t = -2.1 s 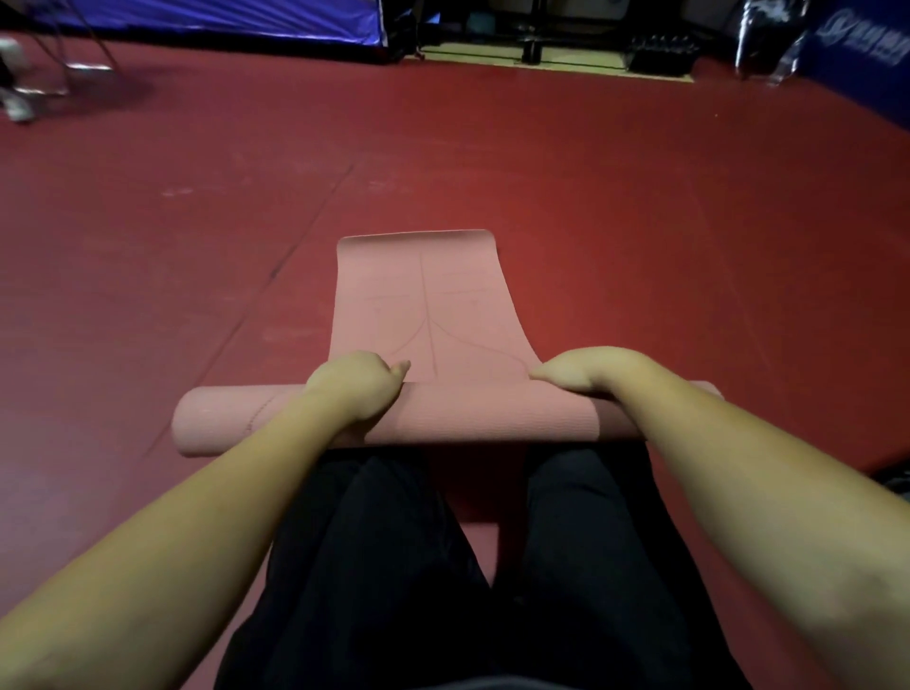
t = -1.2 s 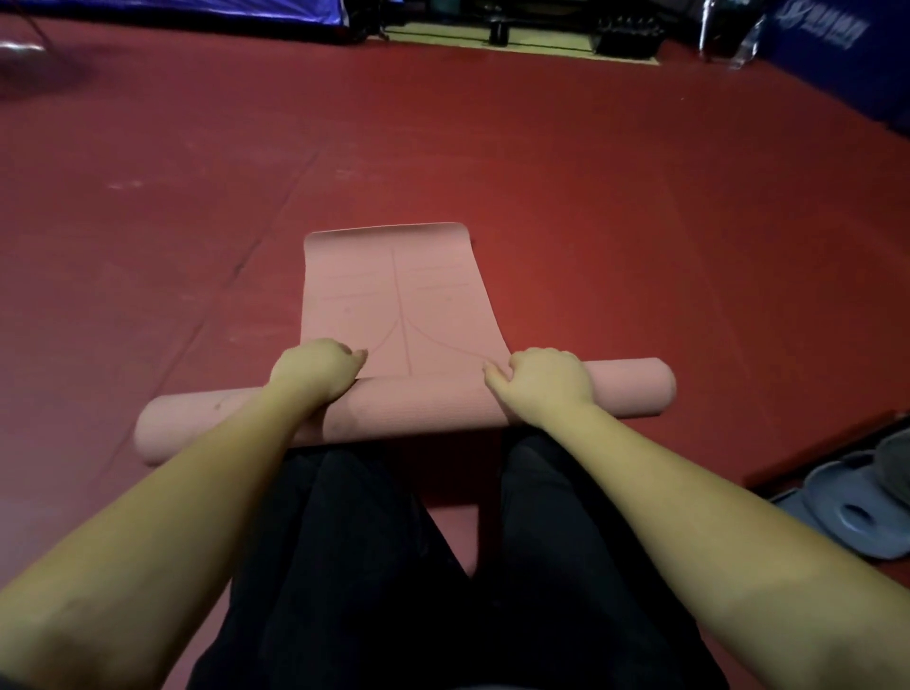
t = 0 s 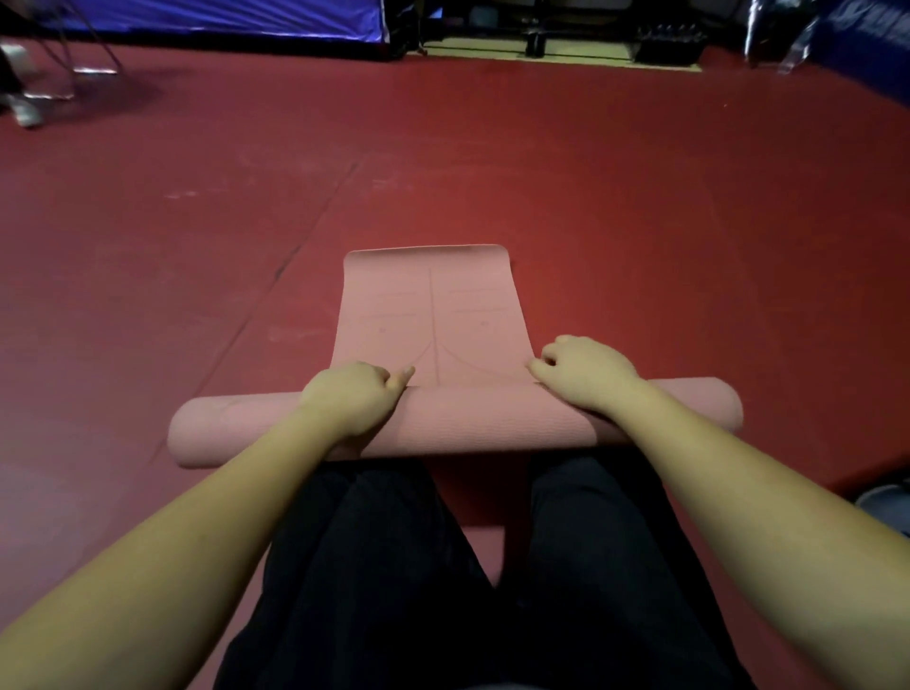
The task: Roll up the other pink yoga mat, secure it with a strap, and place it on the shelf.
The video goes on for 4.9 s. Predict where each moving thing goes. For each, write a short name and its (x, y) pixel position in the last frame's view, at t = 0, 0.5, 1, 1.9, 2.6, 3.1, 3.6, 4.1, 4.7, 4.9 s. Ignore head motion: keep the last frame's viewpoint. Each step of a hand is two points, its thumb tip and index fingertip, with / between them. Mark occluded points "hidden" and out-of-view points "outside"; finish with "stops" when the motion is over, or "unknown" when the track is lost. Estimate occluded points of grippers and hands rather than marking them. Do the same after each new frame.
pink yoga mat: (455, 405) (449, 395) (450, 393) (457, 405) (455, 388) (454, 383) (469, 390) (459, 393) (449, 390) (452, 387)
left hand: (408, 365)/(380, 399) (418, 361)/(388, 373) (396, 375)/(378, 396) (410, 391)/(380, 402) (426, 348)/(396, 370) (414, 384)/(389, 385) (438, 347)/(409, 377) (433, 353)/(403, 368) (430, 342)/(408, 359) (426, 351)/(400, 370)
right hand: (531, 358)/(550, 378) (522, 387)/(556, 400) (519, 365)/(547, 377) (518, 368)/(540, 367) (520, 374)/(546, 371) (517, 353)/(541, 365) (535, 347)/(561, 351) (520, 346)/(544, 362) (510, 365)/(544, 370) (512, 355)/(542, 361)

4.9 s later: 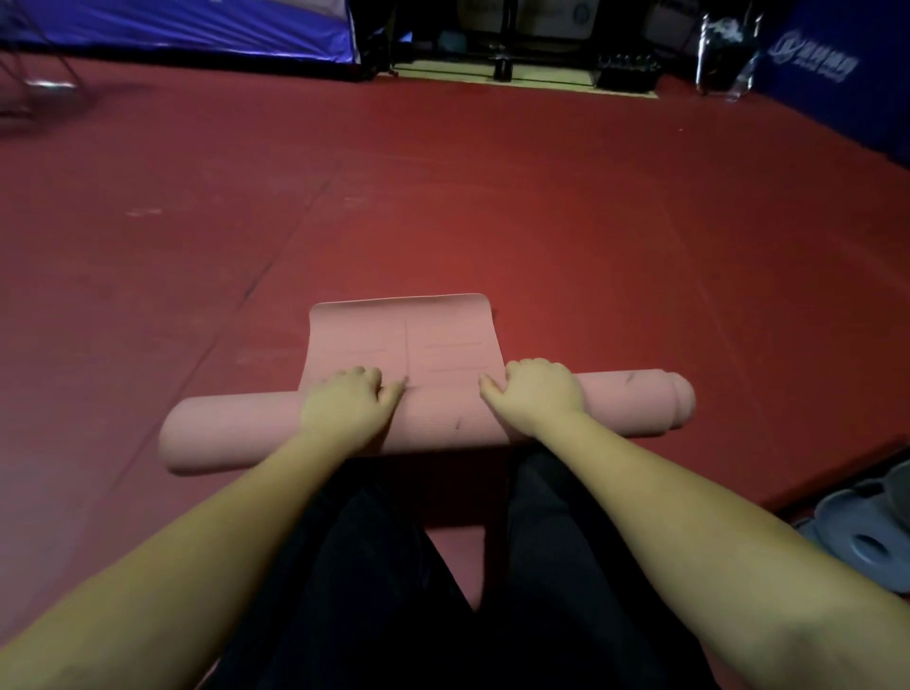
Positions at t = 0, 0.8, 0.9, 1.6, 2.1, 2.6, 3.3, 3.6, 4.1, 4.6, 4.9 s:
pink yoga mat: (427, 411) (431, 427) (431, 426) (430, 412) (430, 406) (444, 418) (444, 413) (443, 408) (441, 408) (447, 423) (449, 421)
left hand: (400, 376)/(373, 395) (390, 370)/(370, 394) (390, 394)/(364, 418) (401, 366)/(377, 391) (400, 469)/(383, 390) (395, 462)/(405, 381) (402, 457)/(401, 373) (401, 447)/(406, 370) (395, 450)/(397, 367) (403, 469)/(406, 377) (395, 482)/(393, 388)
right hand: (485, 377)/(515, 382) (484, 381)/(502, 383) (483, 380)/(498, 386) (472, 384)/(508, 384) (467, 368)/(499, 381) (479, 366)/(503, 370) (476, 346)/(496, 364) (458, 378)/(498, 383) (454, 365)/(493, 379) (463, 373)/(491, 385) (457, 371)/(485, 384)

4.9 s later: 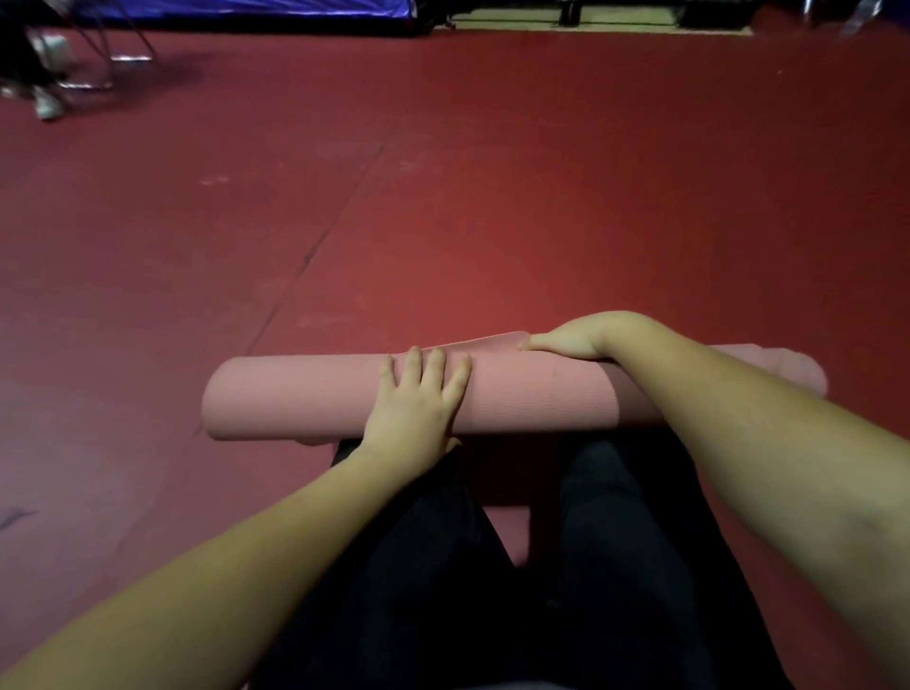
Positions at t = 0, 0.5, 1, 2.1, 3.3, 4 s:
pink yoga mat: (509, 393) (506, 380) (507, 378) (501, 390) (511, 402) (488, 383)
left hand: (453, 450)/(453, 357) (463, 418)/(470, 338) (453, 419)/(463, 340) (469, 411)/(489, 354) (475, 450)/(472, 353) (481, 387)/(467, 340)
right hand: (519, 342)/(547, 357) (521, 340)/(564, 348) (524, 327)/(565, 345) (535, 351)/(576, 351) (536, 335)/(563, 343) (519, 330)/(557, 343)

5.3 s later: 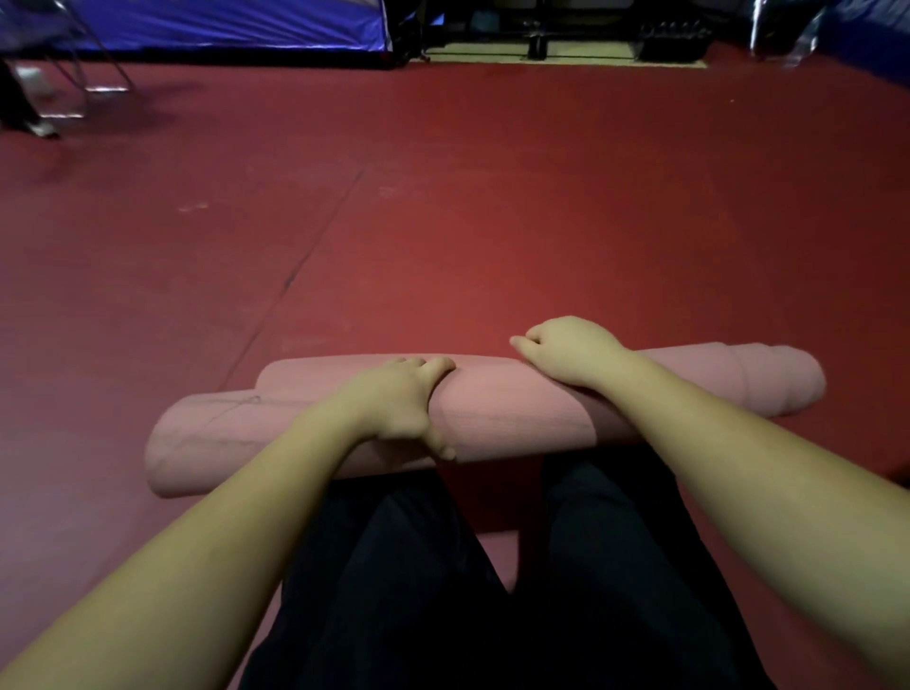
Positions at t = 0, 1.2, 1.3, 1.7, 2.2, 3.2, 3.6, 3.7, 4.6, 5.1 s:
pink yoga mat: (483, 408) (494, 397) (494, 404) (490, 405) (479, 398) (505, 413) (495, 404) (488, 400) (488, 395) (479, 408)
left hand: (451, 457)/(452, 367) (432, 445)/(436, 361) (440, 454)/(441, 361) (445, 459)/(446, 364) (448, 422)/(450, 356) (449, 474)/(436, 373) (453, 454)/(447, 355) (451, 442)/(448, 351) (433, 462)/(431, 369) (455, 458)/(444, 355)
right hand: (512, 338)/(532, 361) (498, 338)/(525, 348) (503, 345)/(524, 362) (505, 337)/(528, 357) (490, 345)/(525, 353) (509, 347)/(522, 352) (491, 334)/(518, 349) (486, 345)/(513, 352) (488, 332)/(507, 347) (488, 332)/(507, 344)

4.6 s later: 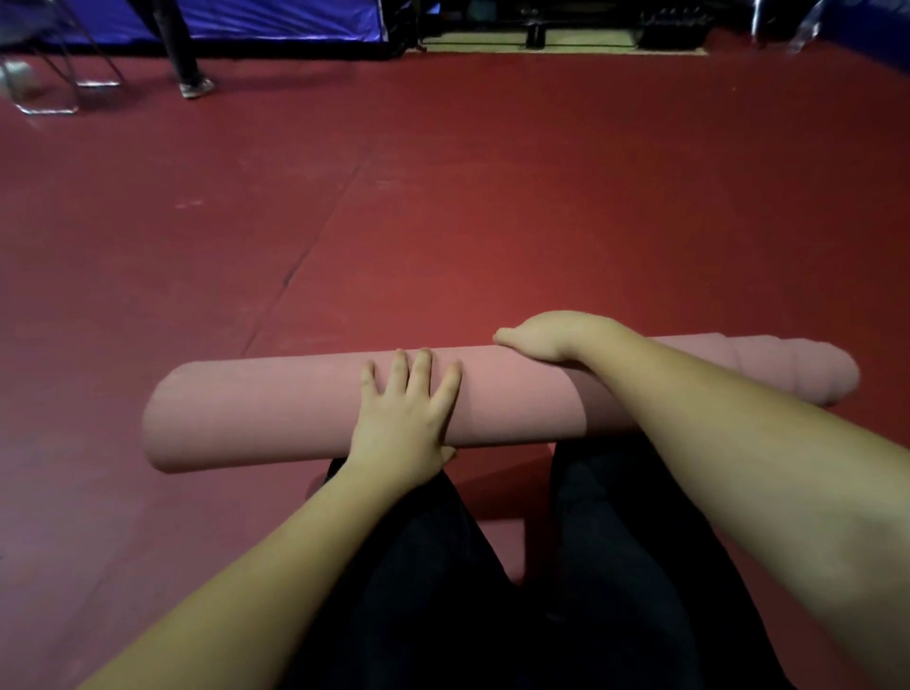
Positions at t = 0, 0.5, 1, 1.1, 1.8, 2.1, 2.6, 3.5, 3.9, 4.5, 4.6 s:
pink yoga mat: (498, 396) (489, 410) (482, 392) (475, 390) (442, 345) (452, 259) (514, 154) (531, 313) (557, 330) (592, 275) (597, 276)
left hand: (442, 464)/(439, 370) (466, 462)/(453, 355) (461, 438)/(450, 434) (442, 446)/(453, 445) (406, 374)/(437, 356) (424, 276)/(453, 267) (455, 197)/(467, 202) (485, 317)/(496, 322) (488, 262)/(502, 283) (522, 246)/(539, 254) (524, 252)/(533, 256)
right hand: (497, 331)/(516, 345) (497, 331)/(516, 342) (489, 329)/(518, 341) (485, 327)/(512, 336) (479, 293)/(504, 307) (516, 224)/(548, 256) (586, 167)/(560, 215) (606, 247)/(568, 272) (608, 233)/(567, 268) (680, 205)/(642, 224) (681, 224)/(632, 237)

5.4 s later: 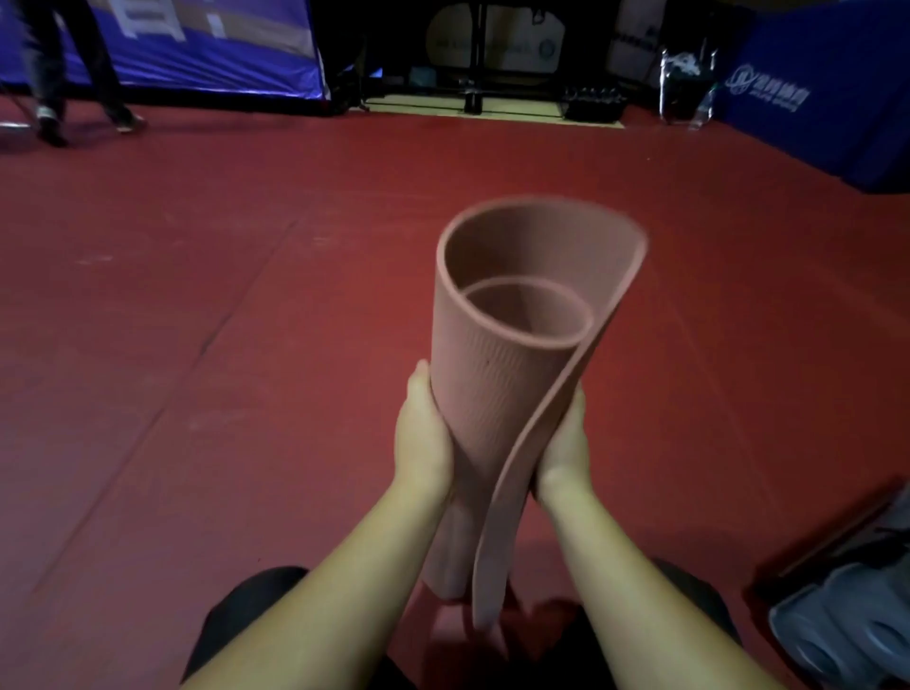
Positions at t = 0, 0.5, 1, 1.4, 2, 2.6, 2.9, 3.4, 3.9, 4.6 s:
pink yoga mat: (498, 424) (465, 429) (459, 432) (453, 438) (447, 467) (436, 503) (426, 528) (407, 519) (406, 505) (573, 544)
left hand: (434, 364)/(467, 379) (408, 372)/(434, 384) (401, 404)/(425, 409) (379, 324)/(409, 332) (400, 291)/(425, 294) (396, 367)/(416, 365) (384, 420)/(405, 417) (363, 413)/(377, 407) (402, 417)/(393, 403) (669, 492)/(651, 437)
right hand: (559, 380)/(525, 394) (531, 386)/(502, 398) (509, 408)/(485, 420) (529, 361)/(495, 363) (480, 286)/(471, 294) (481, 373)/(460, 376) (468, 437)/(452, 436) (438, 416)/(442, 417) (466, 429)/(460, 426) (679, 509)/(661, 498)

